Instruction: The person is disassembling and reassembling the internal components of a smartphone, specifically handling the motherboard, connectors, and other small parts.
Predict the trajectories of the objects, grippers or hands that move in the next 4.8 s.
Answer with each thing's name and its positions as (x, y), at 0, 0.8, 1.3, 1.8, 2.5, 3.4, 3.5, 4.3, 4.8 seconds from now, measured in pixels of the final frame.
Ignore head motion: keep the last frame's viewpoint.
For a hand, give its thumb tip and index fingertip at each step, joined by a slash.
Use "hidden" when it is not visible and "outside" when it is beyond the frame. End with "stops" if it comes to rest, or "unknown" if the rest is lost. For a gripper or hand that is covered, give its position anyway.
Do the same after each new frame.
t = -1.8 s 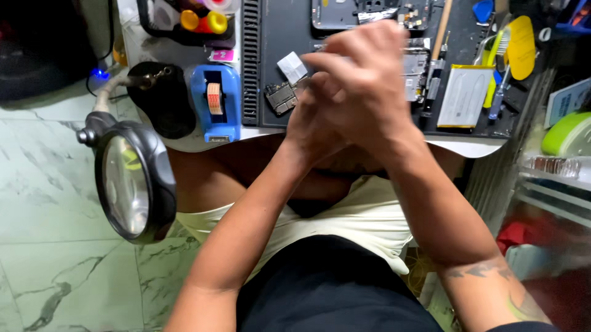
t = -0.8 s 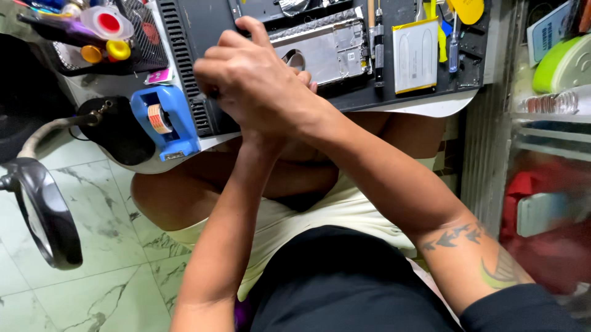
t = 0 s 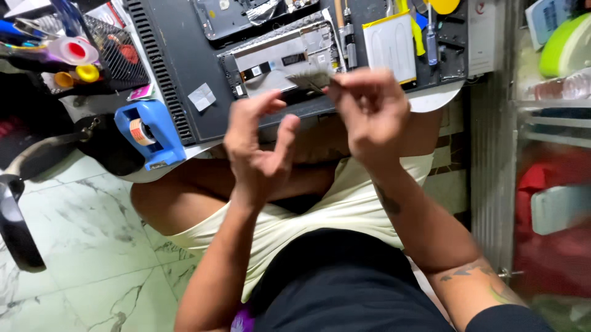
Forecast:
phone motherboard with metal shields: (312, 79) (307, 130) (281, 135) (254, 147) (250, 148) (250, 145) (251, 145) (280, 169) (313, 178)
tiny camera module with flex connector: hidden hidden hidden hidden hidden hidden hidden (313, 123) (331, 160)
left hand: (289, 117)/(274, 95) (310, 153)/(315, 137) (282, 147)/(280, 128) (256, 154)/(258, 150) (252, 157)/(252, 155) (252, 155)/(254, 152) (252, 154)/(256, 148) (281, 174)/(283, 159) (314, 181)/(313, 170)
right hand: (333, 81)/(343, 74) (325, 143)/(323, 150) (320, 111)/(324, 111) outside (298, 2)/outside outside outside (317, 124)/(318, 121) (333, 165)/(337, 161)

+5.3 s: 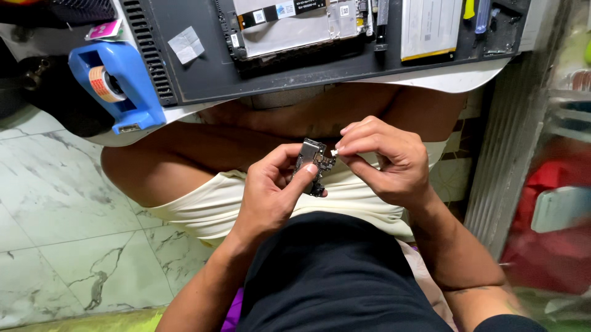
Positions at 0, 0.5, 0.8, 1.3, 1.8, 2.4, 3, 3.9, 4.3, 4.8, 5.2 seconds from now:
phone motherboard with metal shields: (314, 164) (314, 165) (317, 164) (315, 165) (309, 157) (303, 142) (308, 150) (319, 167) (318, 159) (311, 158) (311, 169)
left hand: (320, 167)/(324, 150) (316, 167)/(323, 142) (318, 170)/(323, 145) (311, 169)/(314, 161) (310, 170)/(317, 162) (304, 163)/(305, 152) (305, 165)/(284, 120) (308, 175)/(307, 167) (316, 183)/(317, 171) (311, 171)/(292, 127) (311, 169)/(301, 161)

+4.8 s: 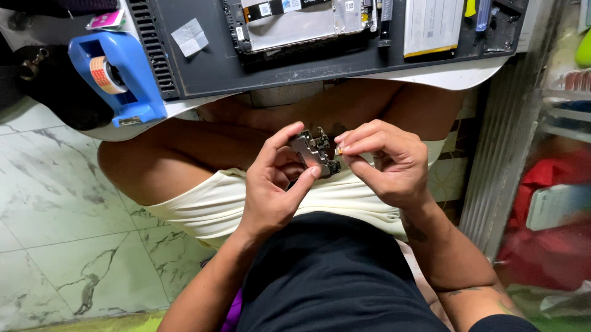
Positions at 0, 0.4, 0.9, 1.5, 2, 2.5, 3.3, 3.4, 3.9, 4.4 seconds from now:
phone motherboard with metal shields: (315, 152) (314, 163) (311, 162) (312, 164) (318, 159) (317, 159) (280, 195) (276, 201) (279, 53) outside
tiny camera module with flex connector: (339, 150) (338, 149) (338, 148) (336, 147) (336, 146) (336, 146) (302, 182) (299, 187) (371, 52) outside
left hand: (315, 165)/(296, 121) (315, 163)/(304, 156) (311, 158)/(305, 160) (314, 161)/(313, 156) (313, 159)/(329, 149) (305, 157)/(322, 143) (271, 212)/(283, 168) (259, 218)/(281, 171) (249, 71)/outside outside
right hand: (342, 155)/(347, 154) (341, 152)/(345, 153) (341, 151)/(346, 150) (340, 151)/(345, 150) (341, 149)/(345, 147) (340, 149)/(345, 147) (307, 183)/(309, 187) (305, 188)/(309, 191) (374, 52)/(384, 59) outside

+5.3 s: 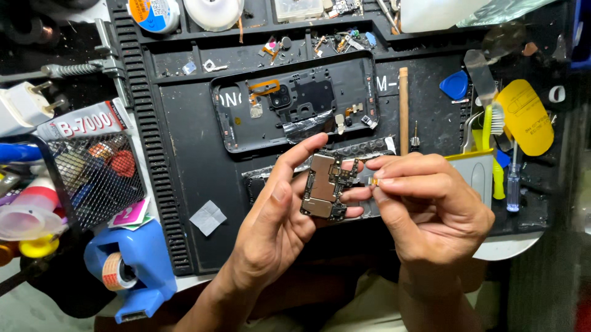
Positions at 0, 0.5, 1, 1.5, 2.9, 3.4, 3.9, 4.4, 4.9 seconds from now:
phone motherboard with metal shields: (328, 186) (331, 186) (332, 193) (337, 205) (334, 208) stops
tiny camera module with flex connector: (373, 182) (367, 180) (363, 188) (372, 204) (360, 207) (356, 208) (363, 207) hidden hidden
left hand: (285, 186)/(324, 139) (302, 188)/(327, 149) (333, 212)/(341, 161) (341, 217)/(345, 171) (344, 221)/(352, 177) (347, 218)/(349, 177) (346, 216)/(337, 178) (345, 217)/(340, 184) (347, 218)/(342, 184)
right hand: (380, 185)/(387, 191) (373, 182)/(378, 185) (369, 192)/(371, 197) (373, 207)/(389, 200) (364, 219)/(367, 213) (363, 222)/(365, 216) (367, 212)/(374, 201) (366, 210)/(365, 202) (360, 210)/(362, 203)

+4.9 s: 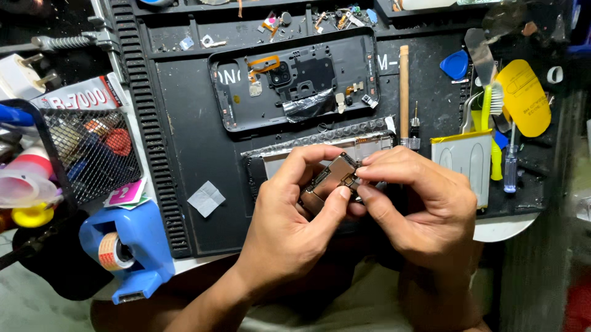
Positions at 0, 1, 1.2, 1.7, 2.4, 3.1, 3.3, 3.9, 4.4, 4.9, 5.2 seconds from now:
right hand: (361, 182)/(363, 175) (367, 179)/(361, 181) (365, 179)/(360, 181) (354, 188)/(358, 184) (359, 186)/(360, 182) (368, 192)/(368, 193) (369, 192)/(369, 194) (367, 185)/(368, 188) (363, 190)/(372, 176) (365, 191)/(372, 182) (366, 190)/(381, 177)

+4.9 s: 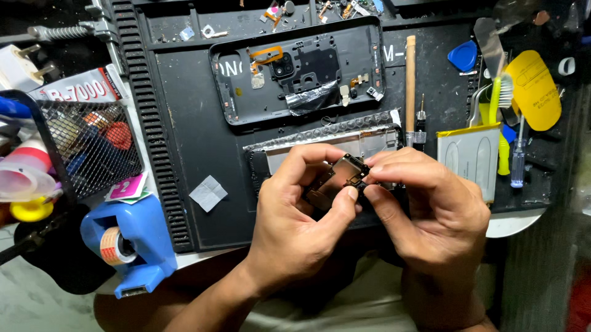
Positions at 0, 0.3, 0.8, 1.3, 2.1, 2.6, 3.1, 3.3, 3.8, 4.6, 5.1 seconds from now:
phone motherboard with metal shields: (339, 181) (344, 179) (353, 182) (354, 182) (347, 178) (342, 177) (343, 175) (346, 173) (345, 175) (350, 177) (342, 186)
left hand: (354, 191)/(346, 161) (357, 187)/(350, 157) (355, 198)/(361, 189) (357, 200)/(361, 189) (357, 192)/(358, 191) (355, 186)/(353, 194) (357, 184)/(352, 191) (357, 184)/(355, 189) (354, 184)/(353, 192) (361, 188)/(358, 198) (351, 198)/(352, 206)
right hand: (369, 187)/(376, 177) (370, 186)/(385, 172) (376, 192)/(405, 173) (378, 196)/(405, 182) (370, 188)/(399, 166) (371, 184)/(387, 172) (375, 177)/(380, 158) (378, 179)/(380, 156) (373, 185)/(384, 155) (370, 182)/(382, 155) (370, 198)/(375, 176)

